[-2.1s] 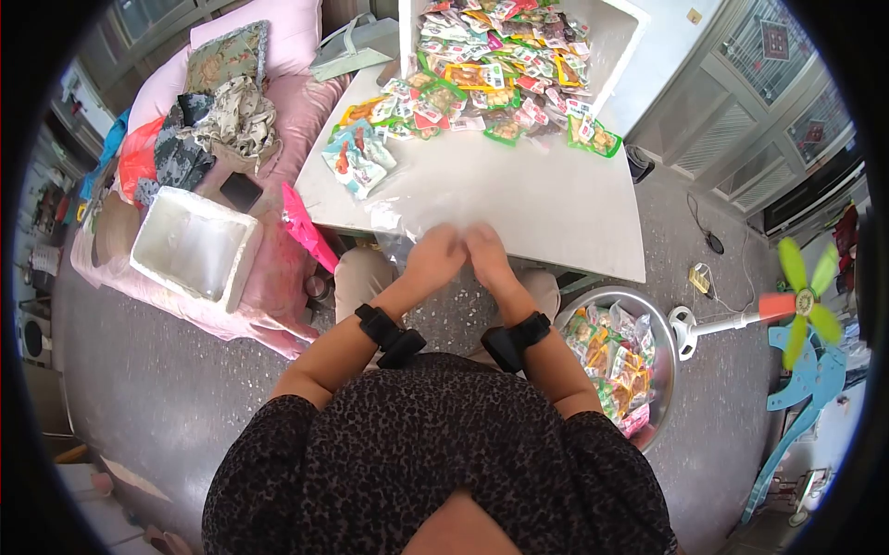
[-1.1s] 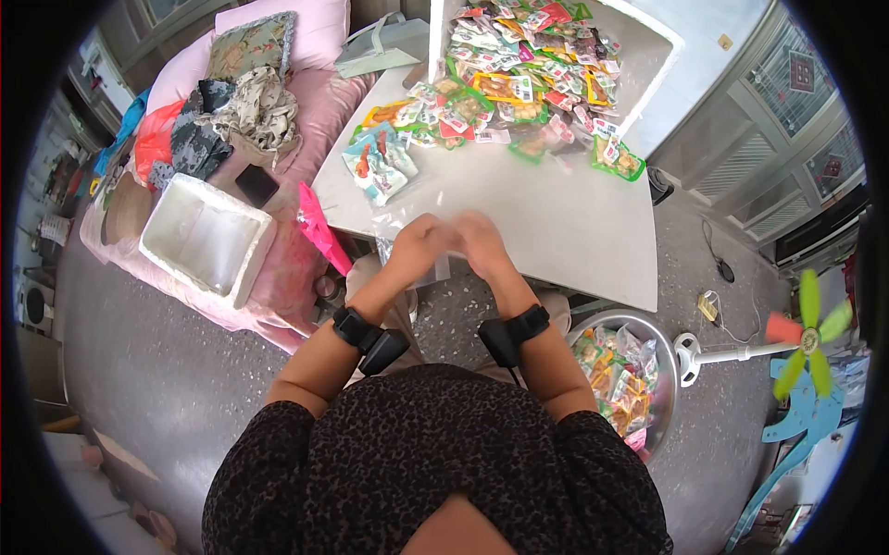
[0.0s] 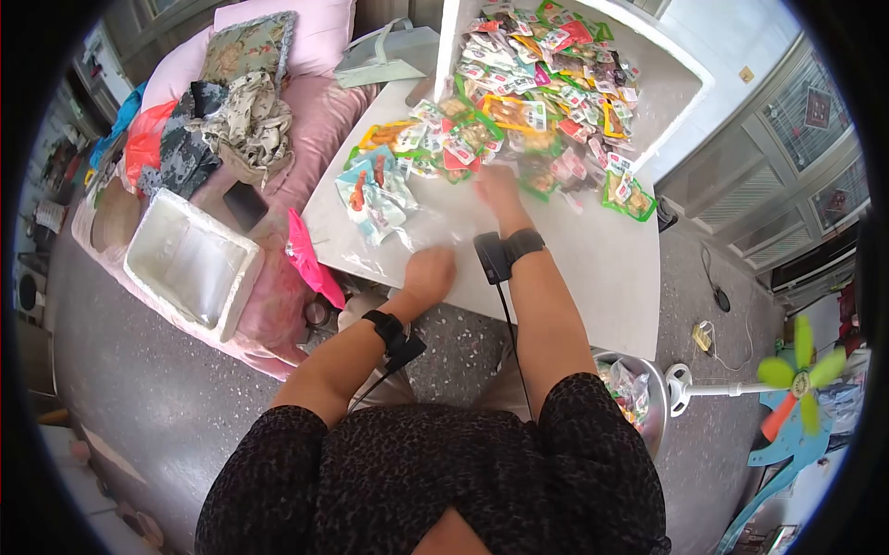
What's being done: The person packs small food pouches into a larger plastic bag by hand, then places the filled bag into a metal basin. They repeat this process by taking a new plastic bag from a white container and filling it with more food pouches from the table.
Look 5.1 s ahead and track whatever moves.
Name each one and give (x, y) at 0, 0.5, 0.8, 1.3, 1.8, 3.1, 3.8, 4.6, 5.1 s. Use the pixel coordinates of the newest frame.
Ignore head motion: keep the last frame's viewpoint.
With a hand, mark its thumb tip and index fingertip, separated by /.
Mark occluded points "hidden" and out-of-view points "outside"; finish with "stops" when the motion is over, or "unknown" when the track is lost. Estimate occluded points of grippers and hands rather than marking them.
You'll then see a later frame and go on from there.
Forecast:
clear plastic bag: (410, 239) (412, 235) (416, 239) (428, 247) (438, 266) (461, 254) (455, 247) stops
green food pouch: (476, 135) (478, 139) (512, 179) (509, 285) (507, 295) (460, 254) (459, 244) (460, 249) (457, 251)
green food pouch: (538, 178) (538, 178) (538, 178) (538, 178) (538, 178) (538, 178) (539, 181) (533, 263) (533, 285)
left hand: (449, 264)/(446, 261) (452, 264)/(449, 261) (450, 264)/(446, 264) (462, 265)/(459, 265) (485, 291)/(488, 287) (483, 284)/(481, 283) stops
right hand: (476, 171)/(479, 172) (460, 171)/(465, 166) (514, 187)/(514, 184) (543, 276)/(540, 269) (529, 281)/(524, 272) (513, 260)/(509, 259) (536, 203)/(538, 206) (566, 262)/(581, 261) (556, 280)/(553, 275)

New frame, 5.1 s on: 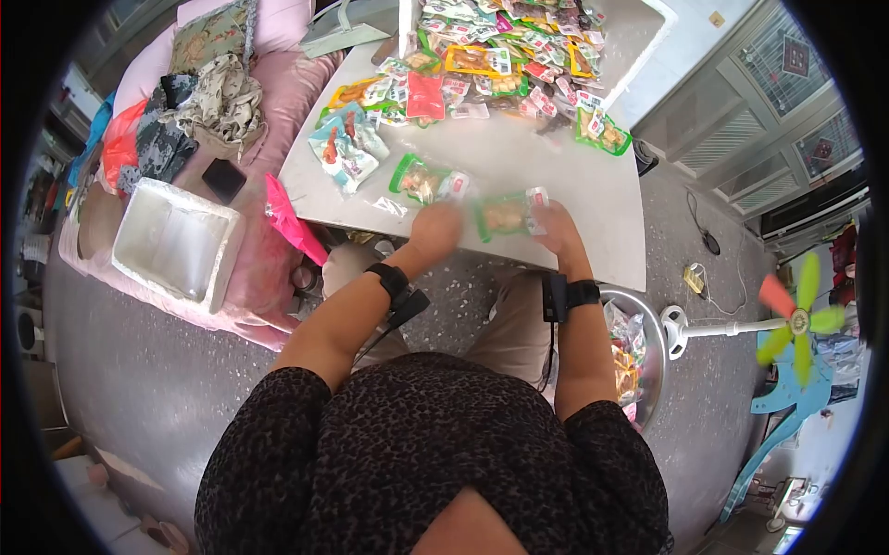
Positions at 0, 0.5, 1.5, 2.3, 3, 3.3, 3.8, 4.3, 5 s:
green food pouch: (510, 214) (508, 227) (426, 204) (420, 189) (428, 174) (426, 181) (419, 192) (409, 202) (410, 209)
green food pouch: (601, 130) (601, 130) (601, 130) (601, 130) (591, 131) (563, 147) (599, 187) (525, 214) (495, 216)
light green food pouch: hidden hidden hidden hidden hidden (561, 138) (505, 178) stops
small green food pouch: hidden hidden hidden hidden hidden (567, 140) (547, 175) stops
left hand: (457, 222)/(454, 221) (478, 219)/(475, 216) (475, 228)/(476, 221) (464, 228)/(463, 227) (464, 227)/(464, 225) (464, 228)/(463, 227) (462, 226)/(460, 227) (461, 225)/(458, 224) (467, 228)/(468, 220)
right hand: (532, 208)/(529, 204) (526, 224)/(523, 217) (453, 212)/(443, 212) (585, 167)/(584, 164) (586, 131)/(601, 125) (565, 163)/(573, 142) (606, 180)/(603, 174) (527, 217)/(537, 201) (506, 213)/(498, 203)

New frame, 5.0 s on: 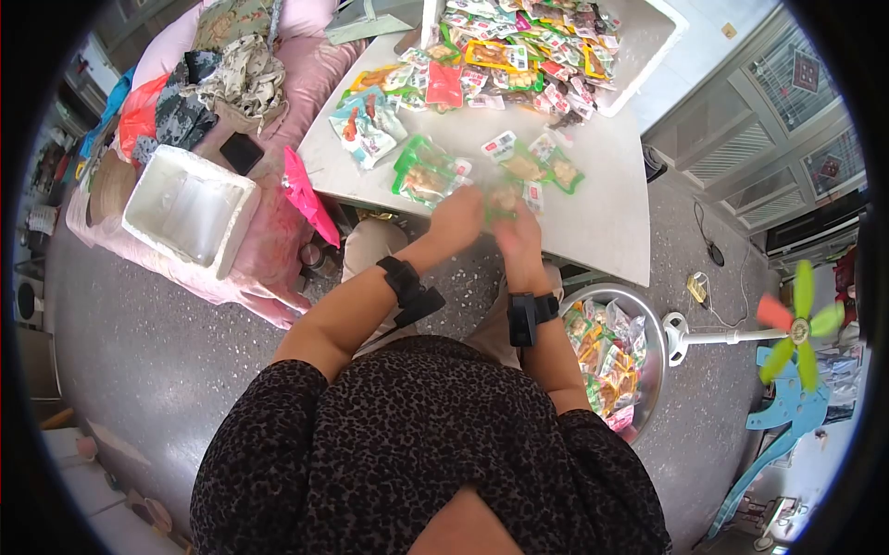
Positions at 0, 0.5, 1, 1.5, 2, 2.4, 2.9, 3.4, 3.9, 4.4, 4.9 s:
clear plastic bag: (435, 175) (437, 180) (437, 182) (433, 179) (436, 178) (433, 180) (432, 171) (459, 174) (484, 183) (465, 291) (596, 331)
green food pouch: (433, 164) (434, 167) (434, 170) (431, 168) (431, 165) (428, 164) (427, 162) (453, 189) (479, 191) (481, 304) (598, 338)
green food pouch: (426, 180) (426, 184) (424, 184) (420, 181) (422, 180) (420, 179) (419, 173) (452, 200) (477, 199) (478, 310) (594, 340)
green food pouch: (506, 200) (493, 209) (472, 201) (442, 182) (441, 178) (439, 177) (437, 171) (463, 184) (486, 191) (498, 310) (608, 340)
left hand: (479, 206)/(480, 199) (481, 218)/(487, 207) (476, 220)/(474, 215) (469, 217)/(474, 205) (468, 218)/(472, 212) (450, 245)/(458, 217) (437, 218)/(444, 208) (438, 121)/(442, 130) (458, 143)/(462, 149) (475, 254)/(474, 258) (435, 250)/(438, 246)
right hand: (516, 197)/(509, 187) (510, 222)/(503, 212) (484, 227)/(478, 227) (463, 207)/(454, 210) (456, 197)/(453, 194) (477, 214)/(477, 212) (491, 186)/(490, 178) (520, 155)/(525, 155) (546, 180)/(549, 180) (508, 290)/(510, 282) (629, 345)/(630, 344)

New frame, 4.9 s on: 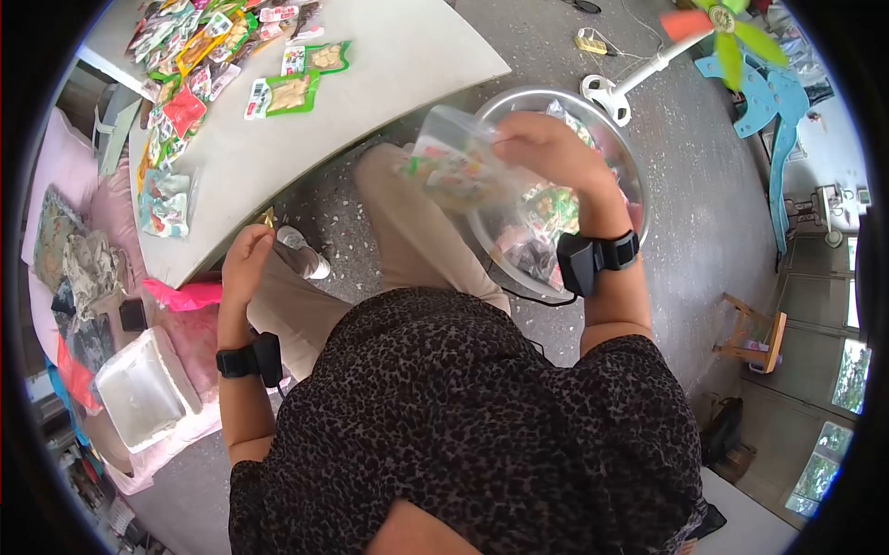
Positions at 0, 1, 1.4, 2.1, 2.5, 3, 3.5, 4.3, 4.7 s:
clear plastic bag: (458, 164) (555, 225) stops
left hand: (266, 240)/(268, 233) (282, 247)/(280, 239) (276, 254)/(274, 247) (176, 324)/(166, 318) (155, 385)/(147, 390) (153, 386)/(152, 386) (155, 385)/(156, 387) (163, 383)/(144, 382) (158, 391)/(150, 389)
right hand: (499, 148)/(501, 146) (629, 242)/(630, 244) (526, 234)/(526, 230) (360, 184)/(355, 169) stops

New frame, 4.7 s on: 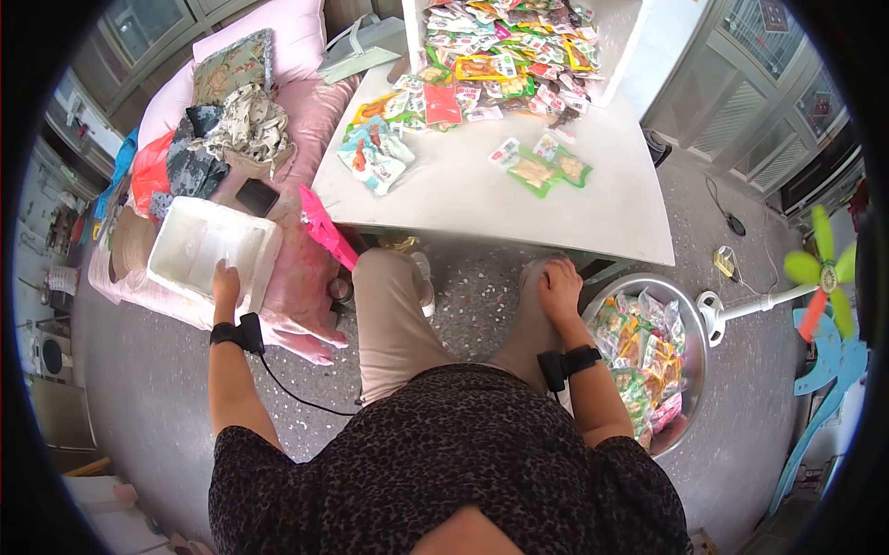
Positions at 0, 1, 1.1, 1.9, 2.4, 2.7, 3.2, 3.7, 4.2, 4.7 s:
clear plastic bag: (219, 253) (353, 202) (407, 225) (460, 232) (462, 209) stops
left hand: (230, 268)/(222, 259) (327, 189)/(349, 196) (365, 194)/(397, 196) (405, 190)/(405, 192) (490, 221)/(484, 215) (499, 220)/(486, 218) (495, 216)/(495, 219) (499, 220)/(503, 223) (499, 220)/(503, 222) (491, 217)/(492, 217)
right hand: (546, 278)/(547, 269) (521, 261)/(521, 251) (509, 249)/(500, 240) (513, 212)/(520, 205) (498, 202)/(500, 198) (498, 205)/(495, 203) (501, 207)/(498, 205) (507, 209)/(501, 211) stops

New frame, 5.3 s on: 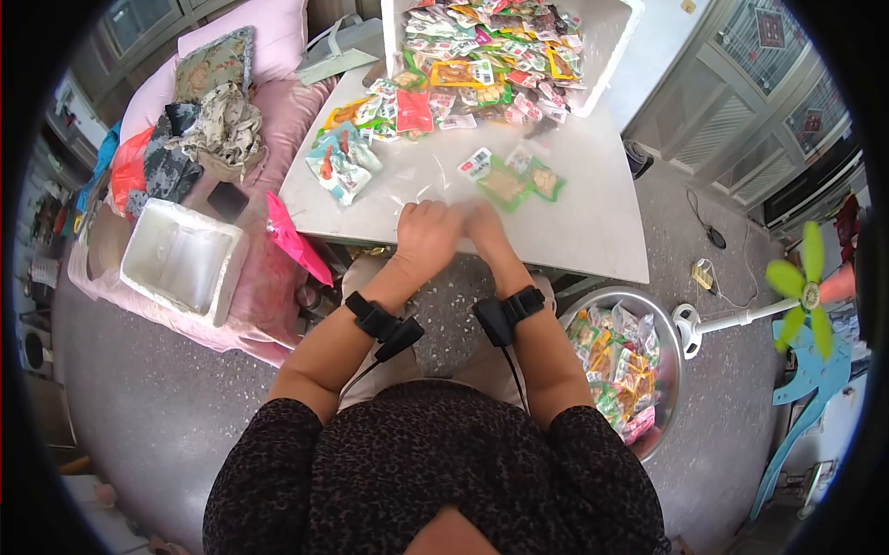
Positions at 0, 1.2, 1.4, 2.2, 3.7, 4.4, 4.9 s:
light green food pouch: (495, 179) (485, 193) (477, 199) (499, 217) (484, 231) (453, 219) (422, 203)
clear plastic bag: (424, 194) (416, 190) (414, 191) (413, 197) (402, 221) (408, 215) (407, 203)
right hand: (464, 210)/(458, 213) (490, 179)/(504, 160) (489, 184)/(504, 168) (522, 226)/(523, 216) (500, 235)/(492, 230) (469, 226)/(464, 223) (460, 216)/(458, 220)

